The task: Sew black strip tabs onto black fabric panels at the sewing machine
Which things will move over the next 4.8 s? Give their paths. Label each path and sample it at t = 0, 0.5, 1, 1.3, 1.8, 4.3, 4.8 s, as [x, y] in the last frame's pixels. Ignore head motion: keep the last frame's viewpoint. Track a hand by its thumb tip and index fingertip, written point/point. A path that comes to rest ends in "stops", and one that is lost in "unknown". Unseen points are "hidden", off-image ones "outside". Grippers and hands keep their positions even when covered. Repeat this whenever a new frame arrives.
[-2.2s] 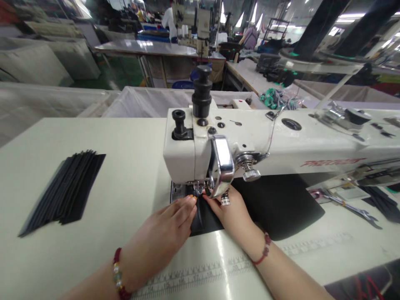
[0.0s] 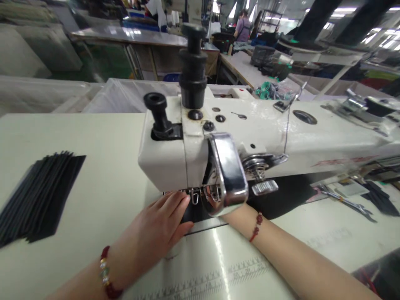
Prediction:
black fabric panel with strip: [199, 208] [195, 211] [195, 211] [196, 210] [198, 209] [154, 144] [160, 136]
left hand: [192, 220]/[190, 200] [179, 223]/[188, 210] [178, 226]/[189, 216] [179, 229]/[189, 217] [177, 230]/[189, 217] [168, 195]/[172, 194] [175, 191]/[179, 180]
right hand: [201, 184]/[196, 188] [210, 192]/[204, 188] [210, 195]/[208, 194] stops

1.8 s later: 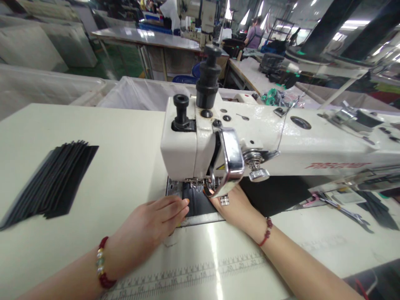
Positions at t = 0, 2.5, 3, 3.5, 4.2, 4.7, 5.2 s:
black fabric panel with strip: [199, 202] [164, 139] [170, 132] [173, 149] hidden hidden [174, 146]
large black fabric panel: [276, 195] [276, 195] [276, 195] [276, 195] [290, 240] [231, 239] [235, 214]
left hand: [178, 220]/[190, 210] [172, 187]/[175, 188] [179, 185]/[182, 175] [172, 186]/[180, 179] [232, 263]/[248, 248] [202, 271]/[207, 241] [61, 267]/[78, 224]

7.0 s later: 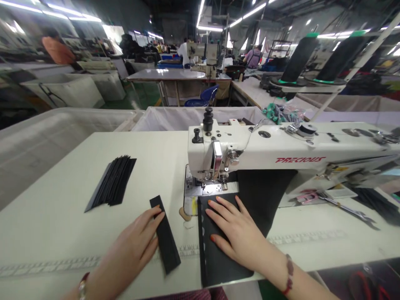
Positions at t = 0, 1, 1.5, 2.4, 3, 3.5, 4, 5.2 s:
large black fabric panel: [247, 208] [245, 202] [243, 197] [247, 198] [231, 200] [220, 210] [225, 207] [219, 207]
long black strip: [165, 234] [206, 231] [206, 231] [205, 226] [204, 224] [205, 225] [203, 219] [202, 216]
left hand: [154, 235]/[165, 217] [191, 226]/[205, 217] [193, 224]/[205, 214] [188, 220]/[204, 209] [187, 210]/[202, 201] [189, 209]/[202, 200] [195, 234]/[205, 217] [201, 249]/[204, 234]
right hand: [216, 235]/[206, 212] [221, 231]/[207, 208] [223, 230]/[207, 207] [218, 225]/[206, 202] [212, 216]/[206, 195] [213, 214]/[206, 193] [214, 219]/[205, 199] [221, 230]/[216, 199]

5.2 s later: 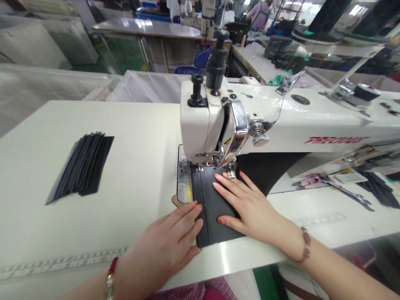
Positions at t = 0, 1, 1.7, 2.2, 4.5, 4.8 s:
large black fabric panel: [222, 196] [221, 192] [217, 188] [216, 185] [223, 179] [223, 179]
long black strip: [200, 204] [202, 195] [204, 189] [204, 187] [199, 182] [199, 182]
short black tab: hidden hidden hidden hidden [319, 278] [232, 263]
left hand: [200, 241]/[203, 223] [196, 221]/[200, 206] [194, 212]/[200, 196] [193, 206]/[199, 192] unknown
right hand: [221, 217]/[215, 185] [216, 200]/[212, 175] [215, 189]/[216, 175] [213, 186]/[215, 175] [355, 278]/[334, 274] [249, 264]/[247, 239]

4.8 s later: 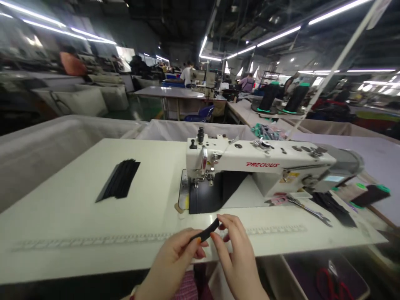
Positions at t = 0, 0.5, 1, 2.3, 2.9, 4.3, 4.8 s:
large black fabric panel: [211, 193] [211, 193] [211, 193] [207, 204] [204, 205] stops
short black tab: [207, 231] [200, 236] [197, 235] [198, 192] [197, 193] [196, 188] [197, 189]
left hand: [204, 239]/[209, 243] [197, 239]/[197, 233] [195, 234]/[186, 248] [189, 200]/[196, 195] [188, 205]/[196, 200] [189, 190]/[194, 188] [189, 201]/[196, 197]
right hand: [217, 234]/[216, 217] [202, 237]/[197, 233] [200, 234]/[199, 237] [201, 191]/[201, 194] [201, 197]/[200, 196] [202, 189]/[200, 190] [201, 189]/[200, 191]

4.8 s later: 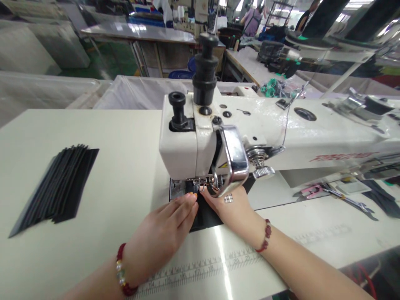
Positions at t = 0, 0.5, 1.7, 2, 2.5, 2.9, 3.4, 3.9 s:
large black fabric panel: [208, 213] [211, 211] [209, 212] [209, 210] [206, 204] [206, 200] [203, 200] [204, 197]
long black strip: [198, 203] [198, 202] [202, 206] [202, 205] [199, 200] [199, 197] [196, 197] [195, 194]
left hand: [186, 217]/[197, 206] [200, 227]/[198, 205] [198, 227]/[198, 205] [198, 226]/[198, 202] [197, 214]/[197, 195] [195, 211]/[196, 194] [191, 217]/[194, 198] [183, 215]/[193, 206]
right hand: [205, 189]/[203, 191] [211, 189]/[207, 191] [213, 199]/[204, 189] [213, 198]/[211, 198] [215, 196]/[214, 197] [215, 190]/[214, 194] [214, 188]/[211, 186] [212, 187]/[217, 187]

